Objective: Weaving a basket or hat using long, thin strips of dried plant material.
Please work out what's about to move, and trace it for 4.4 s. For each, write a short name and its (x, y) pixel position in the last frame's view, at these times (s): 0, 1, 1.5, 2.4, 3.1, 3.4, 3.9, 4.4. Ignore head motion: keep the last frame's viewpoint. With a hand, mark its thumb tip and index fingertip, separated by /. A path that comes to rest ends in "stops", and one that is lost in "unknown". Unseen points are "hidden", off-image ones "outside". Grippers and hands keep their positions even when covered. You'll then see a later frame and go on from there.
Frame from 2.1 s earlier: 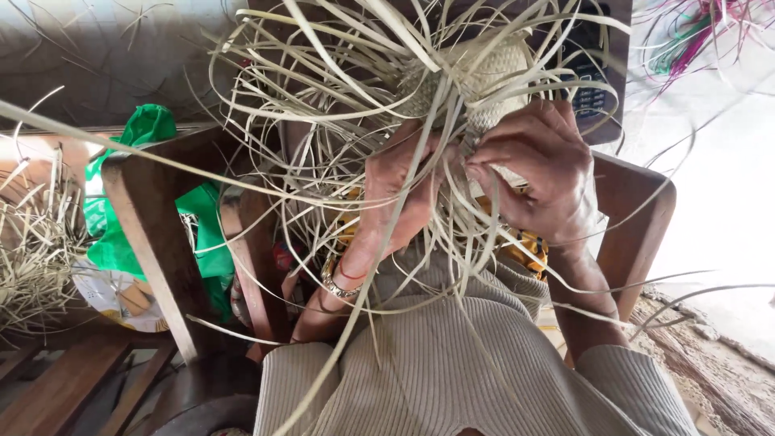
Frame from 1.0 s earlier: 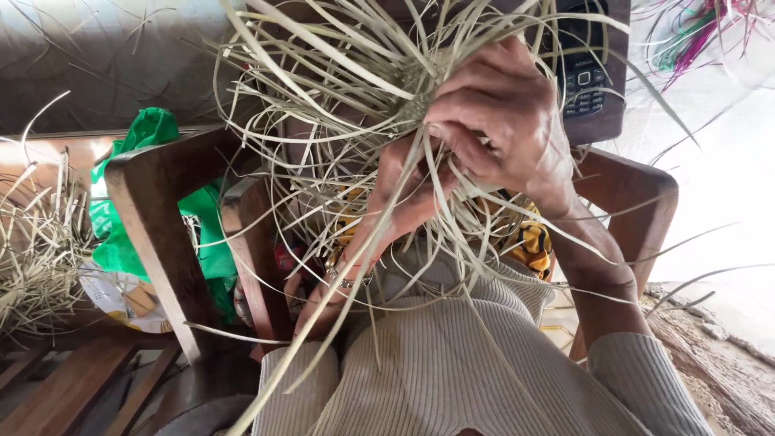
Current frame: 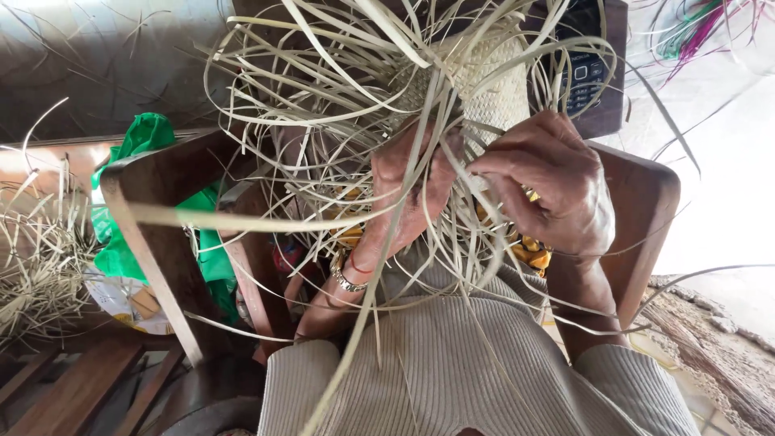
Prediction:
partly woven straw basket with loose strips: (467, 91) (458, 96) (455, 85) (449, 75) (451, 69) (461, 77) (467, 96) (460, 107)
left hand: (443, 150)/(442, 161) (431, 153)/(435, 168) (376, 171)/(409, 172) (436, 138)/(433, 128) (420, 134)/(419, 114) (396, 154)/(392, 109) (424, 132)/(427, 143) (436, 149)/(434, 149)
right hand: (486, 161)/(479, 166) (454, 128)/(458, 128) (437, 133)/(443, 138) (444, 124)/(442, 122) (421, 139)/(430, 129) (406, 190)/(439, 162) (408, 230)/(427, 214) (555, 89)/(602, 56)

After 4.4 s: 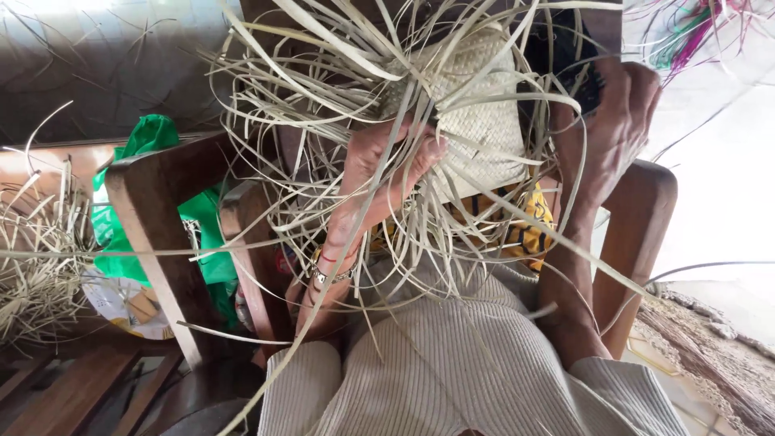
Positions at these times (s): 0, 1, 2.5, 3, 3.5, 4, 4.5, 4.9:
partly woven straw basket with loose strips: (463, 109) (445, 115) (458, 95) (494, 76) (471, 102) (455, 115) (438, 127) (435, 133)
left hand: (440, 149)/(438, 149) (422, 156)/(389, 167) (403, 123)/(410, 123) (447, 90)/(450, 84) (444, 115)/(428, 128) (423, 137)/(422, 123) (360, 185)/(358, 144) (337, 196)/(307, 168)
right hand: (553, 94)/(596, 64) (537, 13)/outside unknown

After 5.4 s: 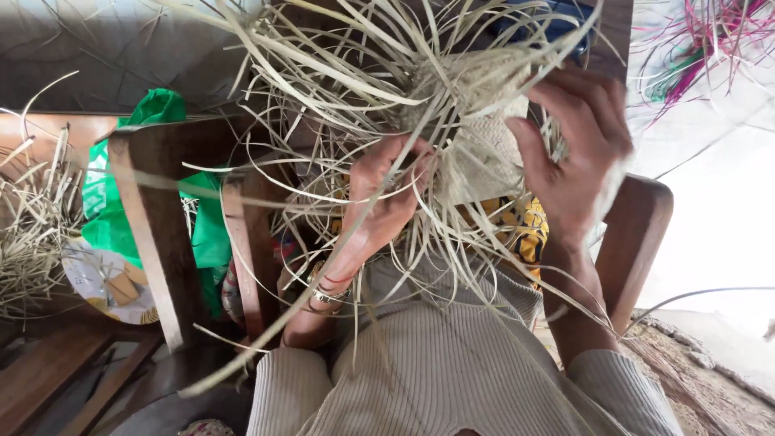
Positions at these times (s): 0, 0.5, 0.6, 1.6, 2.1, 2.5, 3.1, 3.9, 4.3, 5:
partly woven straw basket with loose strips: (470, 125) (480, 122) (481, 118) (485, 119) (488, 116) (492, 120) (492, 120) (497, 118) (493, 113) (497, 130)
left hand: (425, 160)/(433, 153) (434, 162)/(443, 163) (439, 164)/(444, 165) (449, 154)/(455, 149) (458, 157)/(458, 165) (454, 177)/(464, 171) (469, 163)/(477, 157) (482, 161)/(488, 163) (490, 165)/(489, 155) (479, 153)/(480, 172)
right hand: (505, 114)/(527, 89) (476, 205)/(482, 204) (458, 195)/(459, 193) (474, 171)/(474, 174) (482, 178)/(478, 177) (488, 191)/(483, 193) (498, 157)/(496, 146) (502, 171)/(505, 161) (534, 181)/(536, 183) (538, 319)/(534, 269)

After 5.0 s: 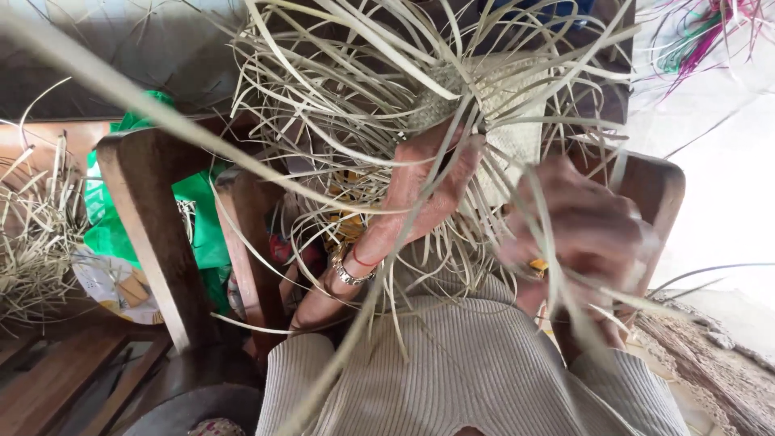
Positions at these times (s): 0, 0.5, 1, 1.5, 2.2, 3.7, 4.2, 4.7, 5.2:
partly woven straw basket with loose strips: (487, 115) (491, 112) (486, 108) (483, 105) (485, 106) (486, 100) (492, 99) (479, 86) (486, 98)
left hand: (469, 141)/(470, 160) (474, 156)/(472, 155) (448, 160)/(457, 145) (439, 150)/(451, 143) (458, 140)/(467, 141) (460, 138)/(453, 157) (470, 142)/(474, 137) (483, 144)/(471, 156) (463, 132)/(466, 126)
right hand: (532, 315)/(529, 261) (531, 176)/(525, 164) (492, 144)/(488, 130) (481, 155)/(486, 152) (491, 174)/(491, 160) (477, 149)/(487, 149) (502, 153)/(508, 154) (505, 129)/(497, 141) (511, 127)/(517, 120)

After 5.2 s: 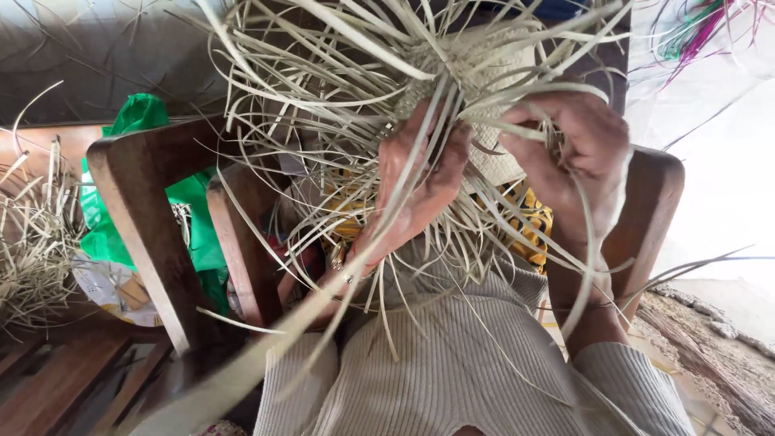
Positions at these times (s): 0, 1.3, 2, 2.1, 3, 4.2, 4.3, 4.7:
partly woven straw basket with loose strips: (478, 94) (482, 104) (469, 87) (467, 84) (464, 81) (487, 88) (487, 92) (474, 92)
left hand: (456, 129)/(459, 123) (465, 128)/(471, 114) (450, 117)/(436, 100) (443, 118)/(436, 107) (440, 127)/(436, 111) (448, 124)/(461, 115) (471, 117)/(459, 127) (411, 119)/(425, 124)
right hand: (504, 125)/(511, 116) (684, 211)/(669, 239) (472, 102)/(462, 91) (474, 106)/(455, 91) (463, 115)/(452, 114) (520, 206)/(503, 195) (515, 205)/(497, 194) (503, 165)/(501, 166)

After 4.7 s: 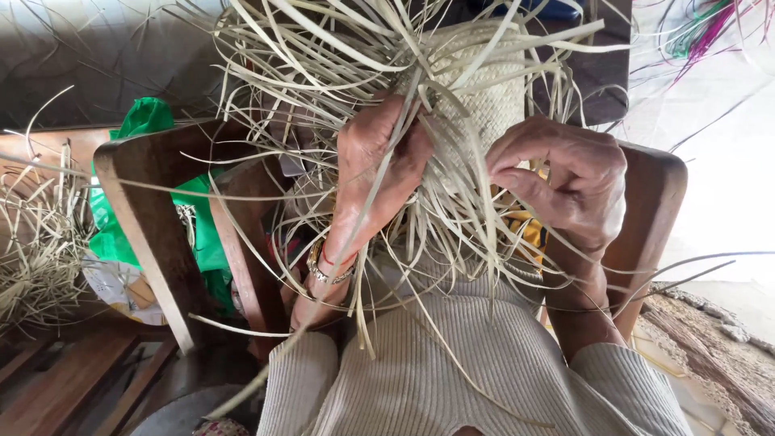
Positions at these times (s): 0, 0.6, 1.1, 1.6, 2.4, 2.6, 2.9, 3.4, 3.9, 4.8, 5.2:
partly woven straw basket with loose strips: (470, 94) (462, 99) (452, 107) (441, 116) (438, 117) (435, 116) (437, 115) (436, 116) (434, 123) (431, 100) (440, 107)
left hand: (407, 121)/(421, 126) (417, 136)/(427, 143) (386, 148)/(405, 99) (394, 132)/(393, 138) (370, 149)/(374, 121) (355, 146)/(363, 113) (302, 145)/(284, 129) (398, 127)/(396, 113) (390, 145)/(401, 136) (397, 147)/(408, 155) (402, 149)/(417, 144)
right hand: (499, 167)/(498, 168) (466, 146)/(469, 141) (463, 82)/(480, 44) (458, 83)/(467, 56) (461, 80)/(464, 52) (463, 81)/(468, 59) (461, 77)/(470, 55) (465, 79)/(474, 58) (471, 96)/(472, 71) (410, 143)/(411, 131) (432, 151)/(429, 153)

